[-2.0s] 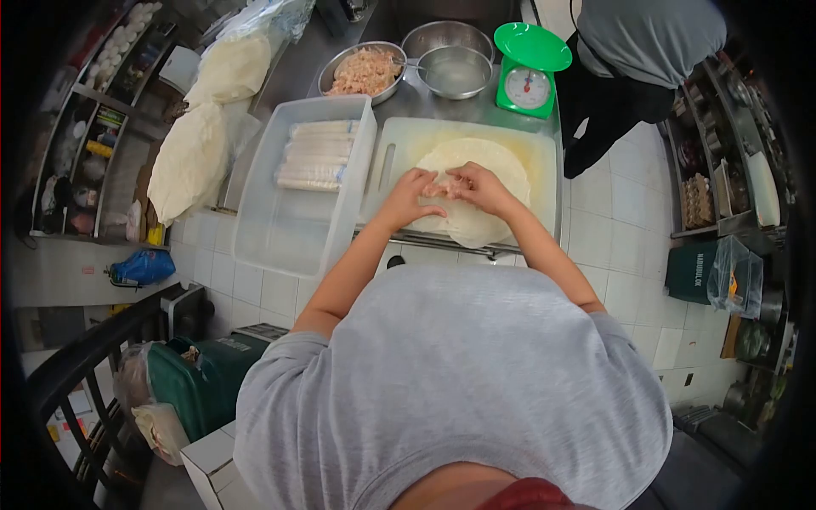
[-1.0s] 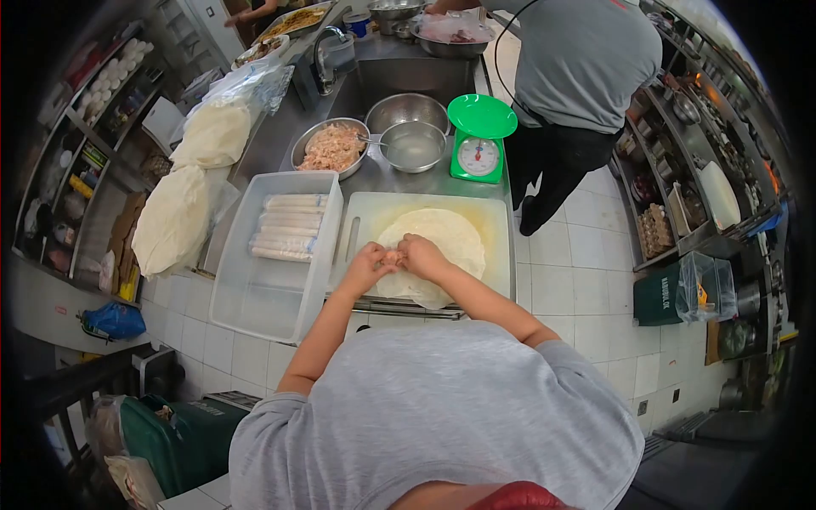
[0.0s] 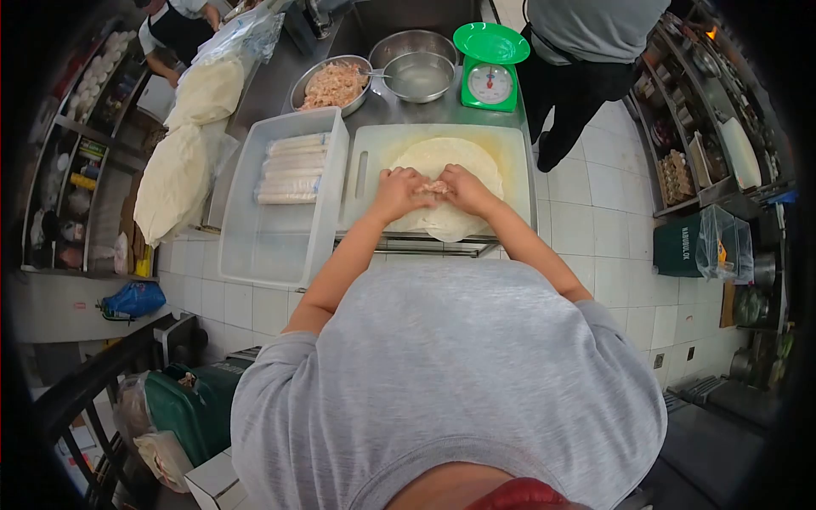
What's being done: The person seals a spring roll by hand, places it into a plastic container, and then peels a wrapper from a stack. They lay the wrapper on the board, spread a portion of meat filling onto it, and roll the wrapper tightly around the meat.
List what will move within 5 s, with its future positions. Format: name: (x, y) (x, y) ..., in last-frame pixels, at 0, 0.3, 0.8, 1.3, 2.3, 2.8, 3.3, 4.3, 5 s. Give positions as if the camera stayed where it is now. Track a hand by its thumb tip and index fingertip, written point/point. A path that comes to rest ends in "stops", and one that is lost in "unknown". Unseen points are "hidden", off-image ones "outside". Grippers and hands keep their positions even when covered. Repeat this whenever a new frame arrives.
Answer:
portion of pink minced meat filling: (435, 187) (444, 190) (448, 188) (451, 188) (443, 186) stops
left hand: (431, 199)/(428, 186) (441, 193)/(437, 186) (449, 191)/(447, 186) (457, 196)/(455, 188) unknown
right hand: (440, 194)/(440, 186) (449, 197)/(448, 183) (457, 192)/(458, 186) (467, 197)/(466, 184) (599, 17)/outside unknown

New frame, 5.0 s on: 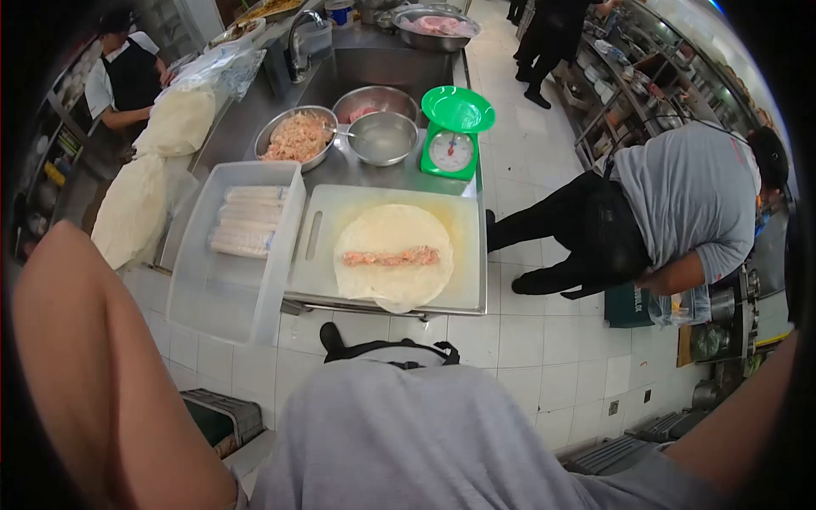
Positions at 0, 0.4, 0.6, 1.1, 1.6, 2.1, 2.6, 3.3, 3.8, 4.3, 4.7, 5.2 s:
left hand: (427, 329)/(465, 218) (439, 371)/(492, 251) unknown
right hand: (441, 36)/outside (453, 37)/outside (480, 23)/outside (440, 240)/(449, 207) (427, 265)/(426, 254) (434, 267)/(433, 256) (443, 264)/(441, 256) (424, 266)/(422, 257) (392, 266)/(394, 260) (370, 265)/(375, 259) (359, 265)/(360, 257) (396, 267)/(397, 256)

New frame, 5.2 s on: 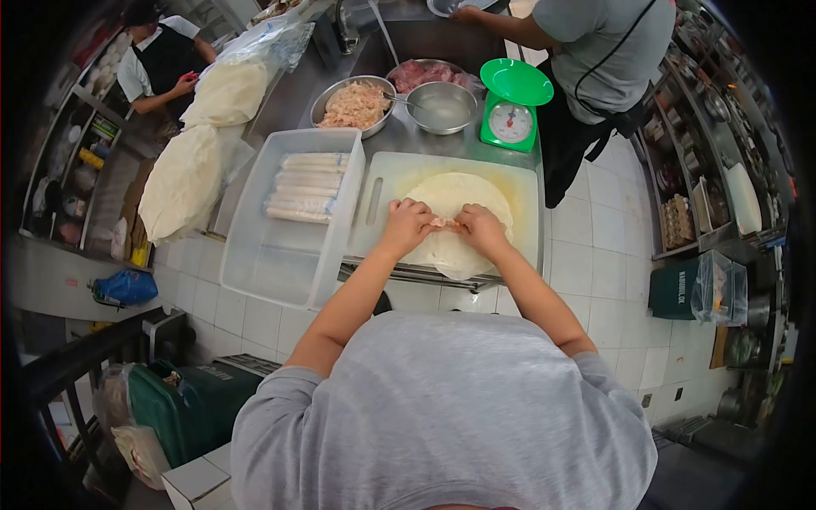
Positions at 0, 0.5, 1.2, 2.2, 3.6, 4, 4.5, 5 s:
portion of pink minced meat filling: (449, 224) (460, 225) (458, 227) (467, 228) hidden hidden hidden hidden
left hand: (437, 233)/(434, 219) (464, 238)/(459, 219) (490, 238)/(485, 220) (446, 231)/(449, 224) (445, 232)/(444, 213) (451, 232)/(449, 216) (423, 225)/(423, 212) (432, 209)/(432, 194)
right hand: (458, 234)/(458, 224) (483, 234)/(483, 225) (501, 236)/(499, 223) (469, 262)/(469, 250) (475, 232)/(480, 217) (467, 232)/(471, 218) (488, 230)/(491, 217) (477, 208)/(467, 197)

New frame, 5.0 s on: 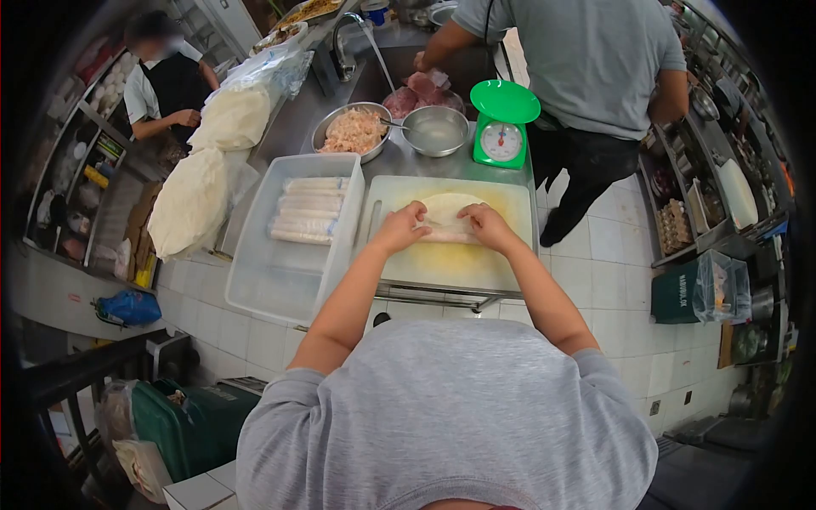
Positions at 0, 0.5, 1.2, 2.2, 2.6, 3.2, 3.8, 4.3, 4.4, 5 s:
pale spring roll wrapper: (449, 224) (449, 223) (452, 224) (450, 224) (451, 224) (445, 226) (451, 218) (452, 211) (450, 209) (452, 194)
left hand: (429, 227)/(428, 213) (435, 212)/(429, 209) (441, 207)/(442, 205) (431, 211)/(432, 209) (429, 198)/(430, 196) (424, 242)/(421, 228) (450, 241)/(448, 223) (446, 219)/(445, 205) (446, 216)/(444, 203) (446, 190)/(443, 181)
right hand: (472, 224)/(462, 214) (458, 234)/(453, 227) (444, 224)/(441, 219) (441, 219)/(437, 214) (436, 227)/(431, 218) (465, 242)/(466, 228) (457, 232)/(459, 219) (463, 218)/(465, 208) (459, 216)/(462, 207) (460, 201)/(456, 190)

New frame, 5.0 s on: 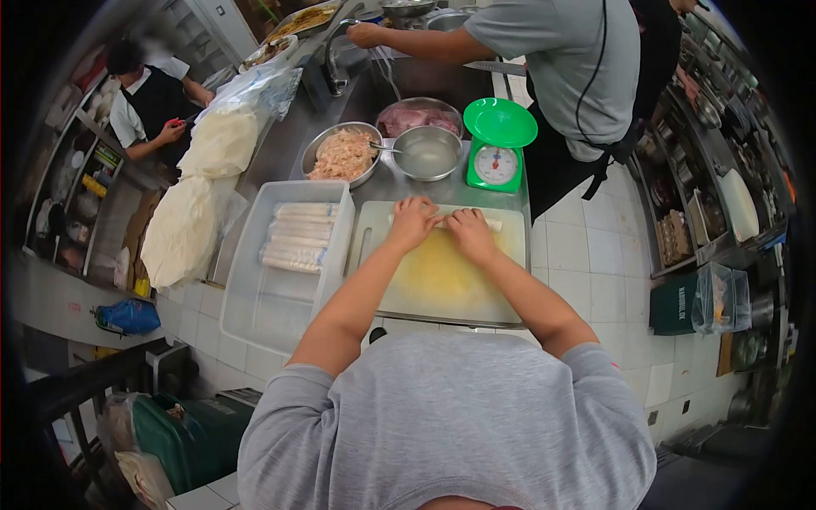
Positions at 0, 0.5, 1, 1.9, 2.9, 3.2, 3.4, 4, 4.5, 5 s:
pale spring roll wrapper: (444, 221) (440, 220) (420, 261) (394, 247) (415, 262) (415, 261) (401, 258) (366, 251) (414, 263) (433, 258)
left hand: (437, 219)/(434, 209) (405, 228)/(410, 233) (410, 205)/(410, 224) (404, 205)/(400, 217) (441, 233)/(437, 240) (438, 237)/(433, 246) (425, 234)/(420, 243) (392, 225)/(383, 241) (442, 238)/(440, 242) (459, 233)/(445, 244)
right hand: (452, 230)/(448, 219) (439, 225)/(439, 215) (422, 267)/(418, 274) (496, 239)/(503, 224) (511, 209)/(510, 221) (507, 214)/(519, 212) (489, 205)/(499, 191) (412, 176)/(423, 171) (417, 252)/(426, 236) (431, 282)/(436, 247)

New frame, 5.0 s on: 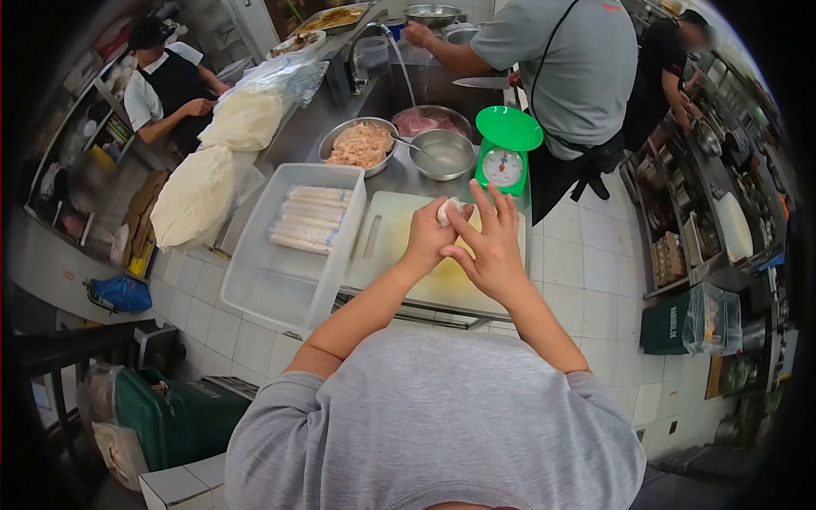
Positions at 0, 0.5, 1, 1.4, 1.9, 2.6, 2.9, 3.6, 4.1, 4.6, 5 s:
pale spring roll wrapper: (445, 233) (445, 240) (442, 256) (446, 260) (447, 261) (443, 275) (435, 283) (433, 281) (434, 262) (442, 276) (436, 276)
left hand: (471, 211)/(456, 221) (473, 221)/(459, 229) (475, 236)/(461, 243) (480, 262)/(466, 263) (479, 267)/(468, 268) (474, 279)/(461, 279) (462, 288)/(453, 287) (454, 299)/(449, 290) (467, 267)/(453, 264) (471, 284)/(461, 278) (470, 278)/(462, 274)
right hand: (444, 249)/(451, 217) (452, 257)/(454, 227) (495, 243)/(465, 230) (508, 241)/(463, 234) (494, 261)/(462, 239) (502, 247)/(452, 241) (481, 276)/(448, 262) (477, 269)/(439, 267) (484, 270)/(450, 248) (487, 246)/(441, 246) (469, 264)/(449, 258)

